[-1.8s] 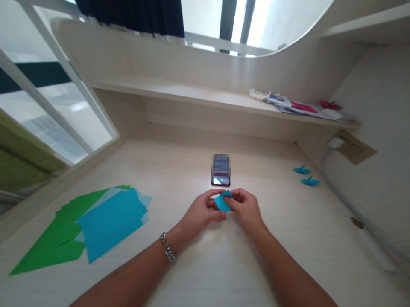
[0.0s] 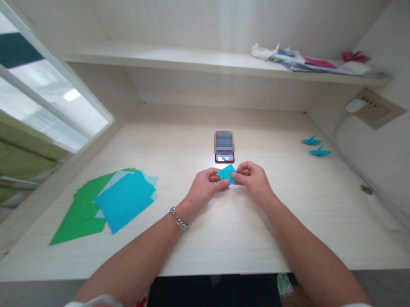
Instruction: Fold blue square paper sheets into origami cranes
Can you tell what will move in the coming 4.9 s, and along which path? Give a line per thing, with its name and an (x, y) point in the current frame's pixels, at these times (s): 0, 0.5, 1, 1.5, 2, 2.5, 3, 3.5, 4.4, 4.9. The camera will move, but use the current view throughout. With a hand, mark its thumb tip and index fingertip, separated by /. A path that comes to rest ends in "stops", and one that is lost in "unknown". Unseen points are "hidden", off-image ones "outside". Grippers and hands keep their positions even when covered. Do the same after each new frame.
partly folded blue origami paper: (226, 174) (229, 181) (231, 177) (232, 174) (224, 180) (225, 172) (227, 174) (226, 177) (217, 174) (221, 178)
left hand: (231, 181)/(228, 175) (232, 183)/(229, 185) (230, 180)/(227, 189) (226, 173)/(227, 176) (223, 174)/(222, 177) (224, 174)/(223, 169) (223, 175)/(224, 172) (223, 174)/(224, 174) (222, 176)/(224, 165) (222, 175)/(227, 168)
right hand: (232, 175)/(237, 172) (228, 178)/(229, 178) (232, 171)/(233, 172) (236, 166)/(237, 168) (228, 178)/(227, 175) (229, 175)/(227, 172) (231, 178)/(229, 173) (231, 179)/(229, 176) (225, 179)/(220, 178) (228, 175)/(227, 169)

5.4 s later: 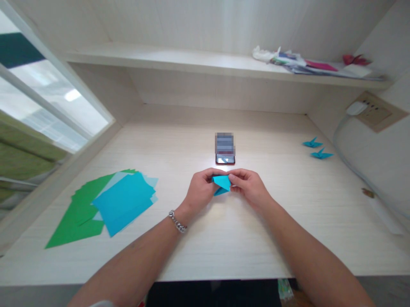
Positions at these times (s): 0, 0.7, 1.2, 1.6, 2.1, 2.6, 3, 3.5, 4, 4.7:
left hand: (226, 182)/(227, 176) (227, 177)/(229, 176) (224, 181)/(227, 174) (224, 180)/(226, 175) (225, 177)/(227, 175) (227, 181)/(231, 175) (229, 182)/(232, 175) (231, 186)/(231, 175) (228, 179)/(231, 175) (230, 181)/(231, 187)

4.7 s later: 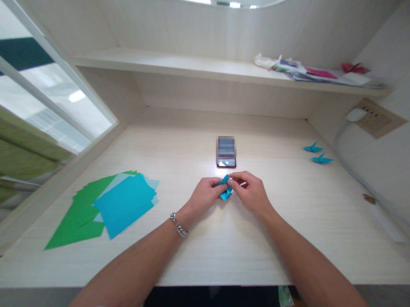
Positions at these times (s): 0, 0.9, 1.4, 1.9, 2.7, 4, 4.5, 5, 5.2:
partly folded blue origami paper: (225, 188) (225, 187) (225, 184) (224, 184) (220, 180) (233, 183) (231, 187) (225, 185) (228, 182)
left hand: (231, 185)/(232, 190) (228, 182)/(229, 175) (230, 184)/(230, 175) (231, 186)/(230, 177) (225, 181)/(222, 170) (229, 180)/(234, 176) (230, 182)/(233, 178) (226, 178)/(229, 178) (231, 183)/(233, 177)
right hand: (231, 182)/(228, 178) (229, 184)/(228, 180) (230, 182)/(229, 179) (228, 183)/(229, 179) (222, 191)/(225, 195) (231, 180)/(233, 180) stops

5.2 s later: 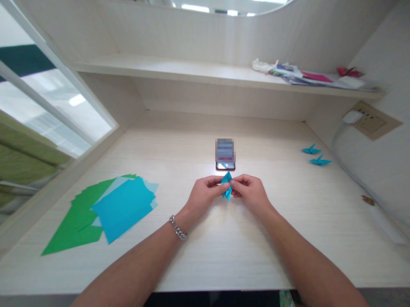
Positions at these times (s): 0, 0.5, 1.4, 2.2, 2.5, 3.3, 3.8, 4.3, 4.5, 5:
partly folded blue origami paper: (227, 185) (226, 187) (230, 194) (230, 186) (230, 181) (232, 182) (234, 181) (230, 185) (228, 188) (228, 190)
left hand: (230, 186)/(232, 180) (228, 184)/(229, 186) (233, 191)/(234, 191) (230, 186)/(230, 180) (231, 188)/(230, 177) (234, 194)/(232, 182) (235, 198)/(234, 182) (228, 186)/(229, 177) (226, 185)/(226, 182) (225, 185)/(227, 183)
right hand: (230, 183)/(230, 185) (229, 185)/(230, 187) (233, 179)/(232, 182) (230, 184)/(230, 181) (230, 182)/(232, 182) (230, 181)/(233, 181) (233, 179)/(236, 178) (230, 184)/(232, 182) stops

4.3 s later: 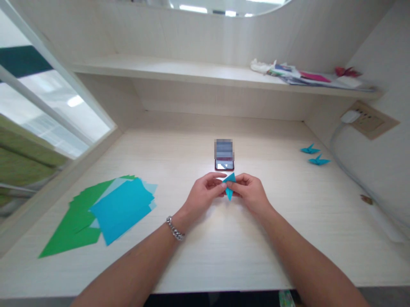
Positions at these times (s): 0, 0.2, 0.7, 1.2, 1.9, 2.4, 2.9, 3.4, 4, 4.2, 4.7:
left hand: (227, 186)/(228, 178) (225, 186)/(225, 182) (224, 185)/(226, 183) (225, 186)/(222, 178) (229, 188)/(229, 191) (226, 186)/(227, 187) (222, 178)/(222, 174) (223, 182)/(223, 186) (223, 179)/(224, 190) (221, 176)/(220, 189) (226, 185)/(223, 182)
right hand: (229, 184)/(231, 182) (230, 187)/(228, 183) (232, 185)/(229, 183) (228, 189)/(233, 186) (229, 182)/(229, 183) (229, 183)/(228, 185) (233, 178)/(231, 181) (225, 189)/(227, 192) (230, 183)/(229, 185) (229, 184)/(227, 186) (229, 183)/(229, 181)

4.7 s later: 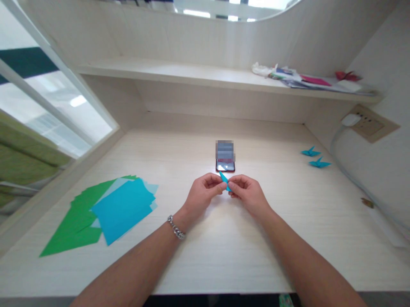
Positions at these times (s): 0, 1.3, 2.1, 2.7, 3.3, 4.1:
partly folded blue origami paper: (225, 181) (224, 180) (226, 183) (227, 188) (228, 191) (229, 196)

